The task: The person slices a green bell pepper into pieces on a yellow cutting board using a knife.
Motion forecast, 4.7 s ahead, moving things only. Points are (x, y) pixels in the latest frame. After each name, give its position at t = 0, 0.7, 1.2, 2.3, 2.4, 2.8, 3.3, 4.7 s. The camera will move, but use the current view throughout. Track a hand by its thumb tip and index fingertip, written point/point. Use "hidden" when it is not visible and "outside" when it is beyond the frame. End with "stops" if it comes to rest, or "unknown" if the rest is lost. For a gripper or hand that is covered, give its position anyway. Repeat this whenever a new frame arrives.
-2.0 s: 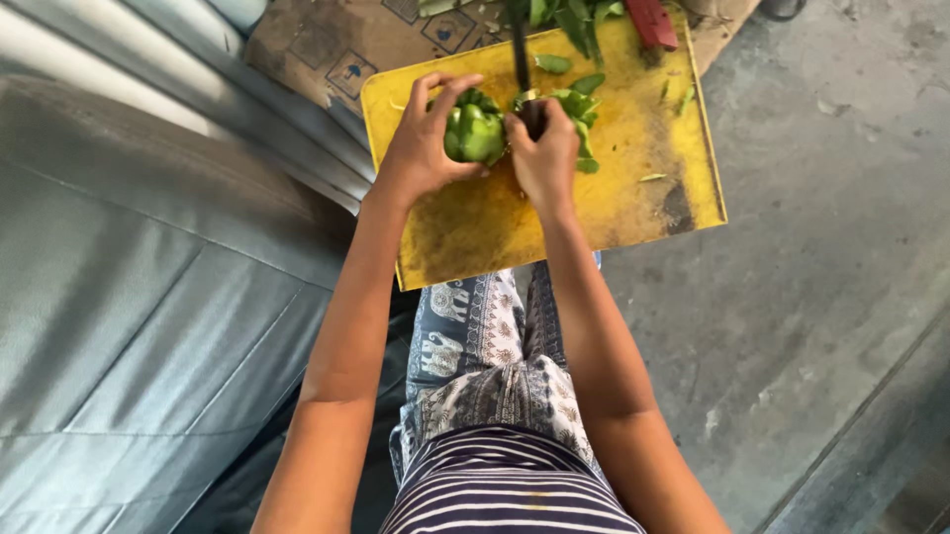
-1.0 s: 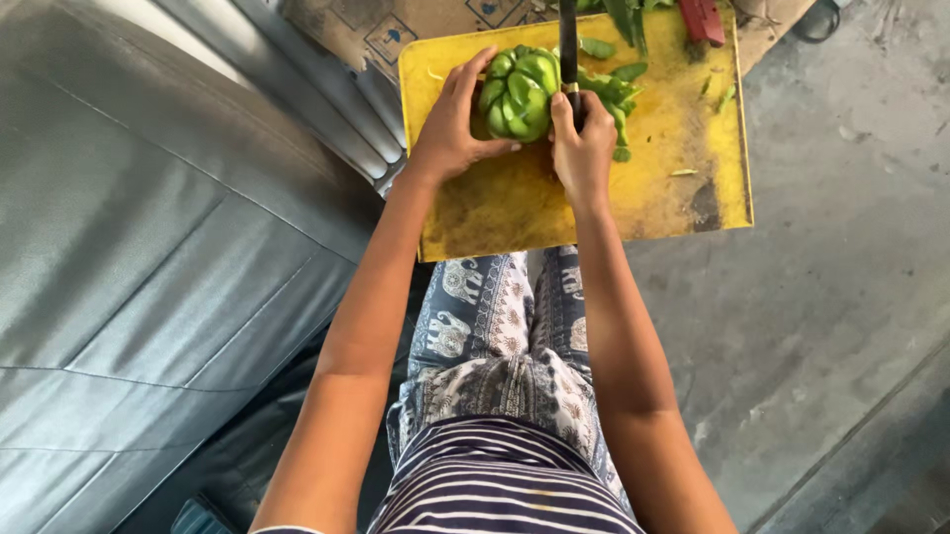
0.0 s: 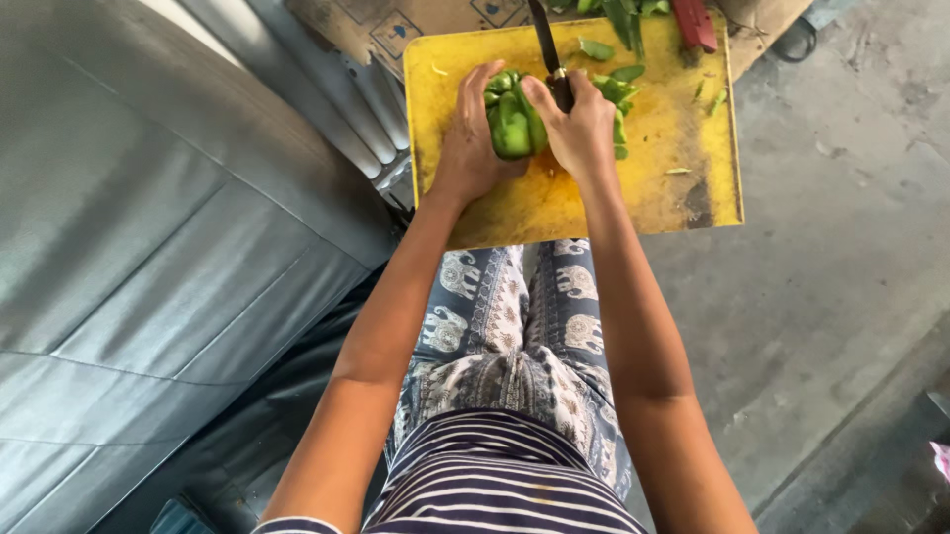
green bell pepper: (515, 116) (494, 79) (503, 75) (495, 71) (499, 72) (505, 76) (500, 74) (489, 66)
black-handled knife: (555, 67) (526, 72) (536, 117) (524, 116) (525, 112) (526, 109) (522, 91) (551, 108)
left hand: (532, 154)/(496, 60) (498, 120)/(462, 40) (510, 106)/(467, 42) (511, 110)/(459, 39) (509, 111)/(460, 40) (511, 117)/(467, 41) (516, 124)/(462, 32) (508, 103)/(461, 24)
right hand: (527, 83)/(557, 105) (529, 83)/(541, 53) (539, 136)/(568, 83) (552, 146)/(550, 71) (557, 144)/(551, 68) (552, 141)/(557, 62) (538, 122)/(551, 53) (556, 111)/(565, 109)

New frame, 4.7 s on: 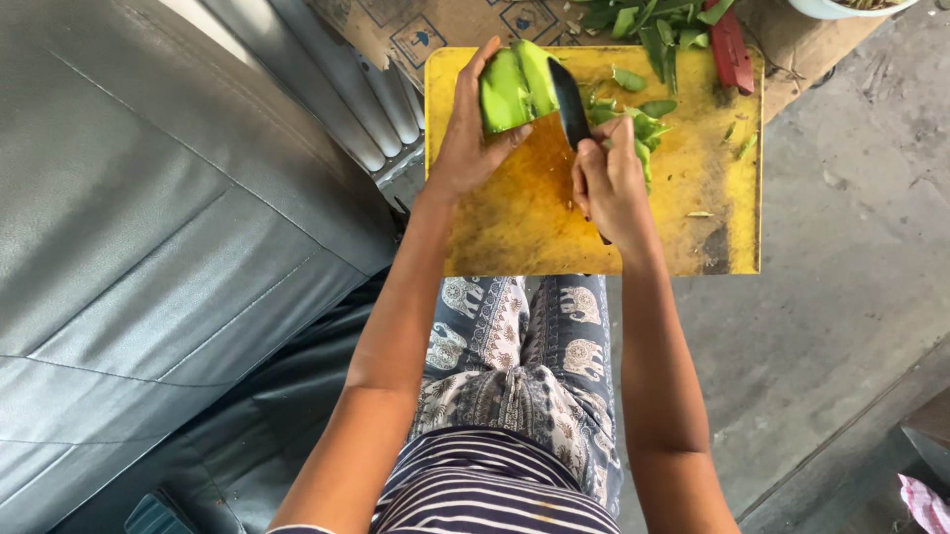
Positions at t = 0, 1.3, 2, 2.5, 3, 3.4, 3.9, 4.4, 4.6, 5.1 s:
green bell pepper: (518, 86) (523, 88) (531, 82) (536, 85) (537, 87) (546, 101) (541, 107) (550, 121) (548, 125) (543, 109)
black-handled knife: (579, 136) (554, 126) (543, 137) (553, 117) (555, 95) (567, 105) (585, 120) (608, 120) (680, 101) (570, 149)
left hand: (533, 125)/(494, 40) (503, 131)/(494, 56) (507, 124)/(490, 54) (502, 127)/(500, 61) (498, 124)/(504, 59) (498, 131)/(517, 72) (558, 157)/(520, 74) (554, 163)/(528, 86) (557, 166)/(527, 87) (556, 150)/(506, 66)
right hand: (584, 140)/(593, 139) (541, 143)/(568, 80) (549, 163)/(579, 94) (559, 158)/(587, 80) (570, 142)/(585, 94) (626, 121)/(634, 76) (563, 131)/(570, 123) (575, 143)/(594, 150) (646, 123)/(643, 131) (577, 179)/(603, 112)

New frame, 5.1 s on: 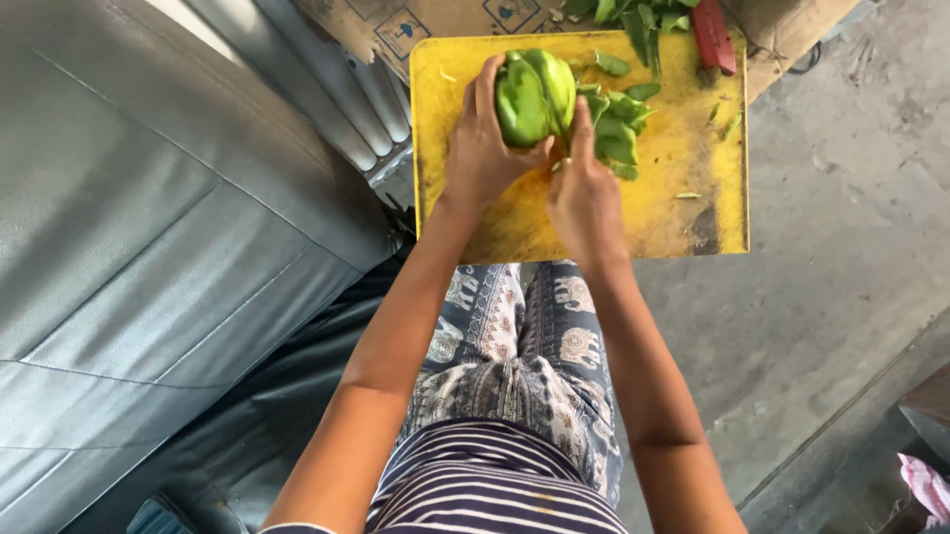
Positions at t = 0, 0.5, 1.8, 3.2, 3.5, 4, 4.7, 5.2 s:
green bell pepper: (534, 96) (539, 97) (544, 106) (554, 102) (553, 104) (546, 106) stops
black-handled knife: (563, 136) (557, 135) (617, 132) (578, 130) (573, 128) (560, 106) (586, 151) (586, 148)
left hand: (549, 138)/(496, 53) (551, 150)/(498, 51) (561, 150)/(536, 60) (542, 133)/(520, 76) (537, 127)/(522, 73) (539, 127)/(519, 68) (534, 136)/(510, 73) (525, 139)/(519, 71)
right hand: (570, 167)/(595, 98) (558, 162)/(590, 95) (615, 126)/(629, 105) (585, 163)/(613, 86) (585, 167)/(612, 90) (577, 148)/(600, 87) (564, 177)/(595, 92) (553, 184)/(589, 79)

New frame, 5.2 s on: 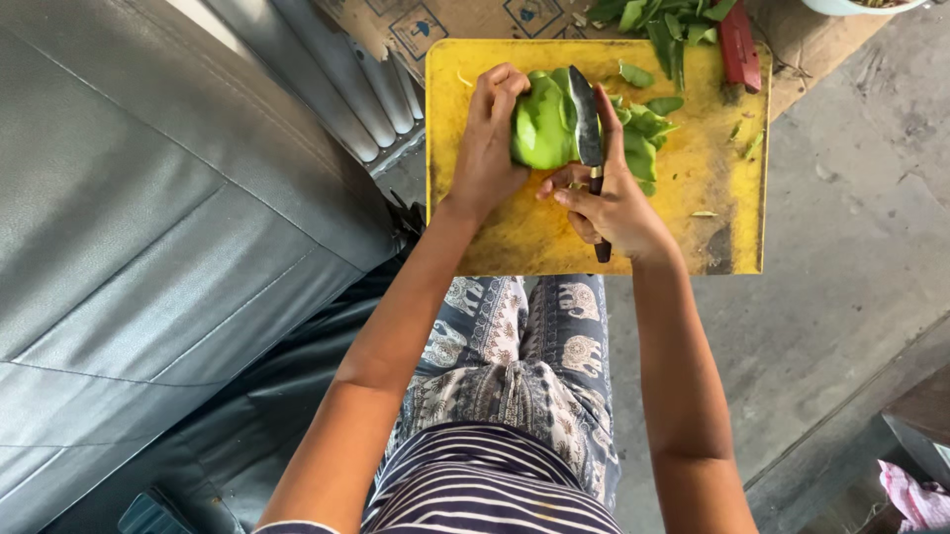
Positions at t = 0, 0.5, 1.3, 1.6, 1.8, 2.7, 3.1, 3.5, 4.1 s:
green bell pepper: (548, 119) (552, 122) (561, 118) (558, 121) (560, 120) (561, 116) (548, 115) (517, 99) (532, 94)
black-handled knife: (594, 160) (591, 141) (577, 156) (580, 146) (580, 130) (595, 93) (607, 104) (620, 116) (595, 144)
left hand: (532, 148)/(529, 81) (538, 158)/(532, 83) (543, 152)/(533, 84) (540, 158)/(538, 84) (541, 152)/(538, 80) (526, 138)/(540, 69) (532, 149)/(522, 76) (522, 137)/(472, 85) (531, 139)/(516, 49)
right hand: (559, 195)/(599, 91) (559, 181)/(598, 84) (583, 192)/(614, 110) (587, 181)/(614, 100) (588, 174)/(613, 97) (635, 135)/(614, 72) (667, 86)/(682, 38) (605, 131)/(627, 88) (582, 149)/(602, 70)

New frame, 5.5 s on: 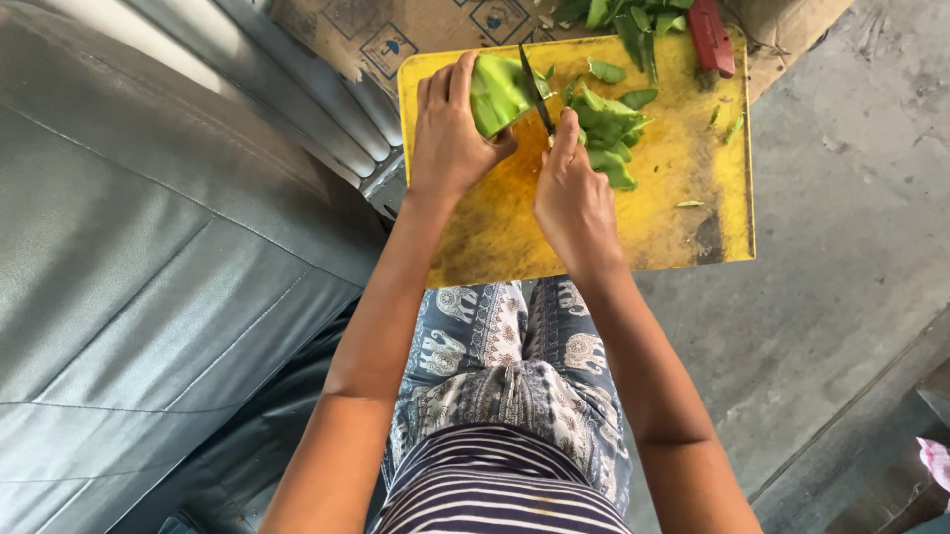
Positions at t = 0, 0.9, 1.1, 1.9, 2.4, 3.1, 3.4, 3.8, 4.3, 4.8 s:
green bell pepper: (503, 92) (506, 110) (503, 130) (498, 134) stops
black-handled knife: (548, 126) (558, 124) (563, 140) (564, 165) (542, 168) (538, 167) (537, 163) (541, 155) (556, 170) (549, 162)
left hand: (505, 133)/(470, 51) (502, 148)/(484, 60) (514, 170)/(480, 80) (522, 154)/(476, 95) (511, 139)/(459, 95) (506, 134)/(460, 93) (508, 135)/(463, 96) (511, 138)/(464, 94) (499, 132)/(464, 92) (507, 139)/(468, 94)
right hand: (550, 157)/(576, 109) (555, 155)/(578, 126) (563, 162)/(584, 128) (559, 181)/(581, 147) (540, 196)/(560, 129) (539, 202)/(561, 130) (539, 200)/(560, 128) (538, 188)/(558, 124) (537, 198)/(551, 127) (522, 192)/(542, 119)

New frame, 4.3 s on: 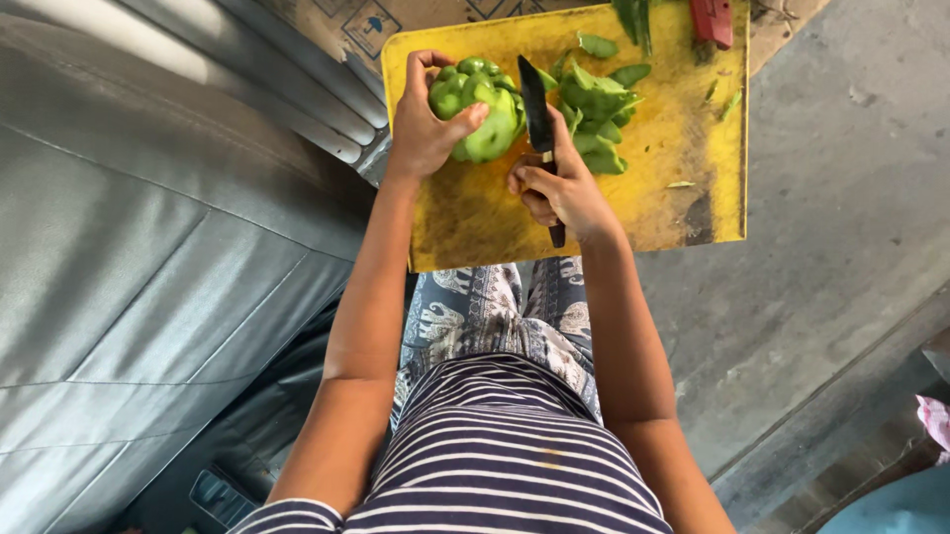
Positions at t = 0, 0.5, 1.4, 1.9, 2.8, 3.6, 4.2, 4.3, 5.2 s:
black-handled knife: (543, 145) (536, 137) (529, 133) (519, 87) hidden (520, 83) (554, 97) (546, 101) (579, 63)
left hand: (483, 107)/(447, 63) (491, 114)/(451, 65) (491, 97)/(442, 55) (490, 90)/(443, 57) (493, 108)/(457, 55) (495, 105)/(453, 57) (517, 137)/(477, 59) (527, 144)/(467, 66) (518, 140)/(478, 74)
right hand: (523, 175)/(539, 99) (508, 170)/(530, 90) (536, 171)/(542, 91) (538, 140)/(540, 77) (610, 89)/(627, 40) (534, 129)/(534, 86) (540, 121)/(553, 96) (533, 124)/(551, 107) (543, 95)/(548, 105)

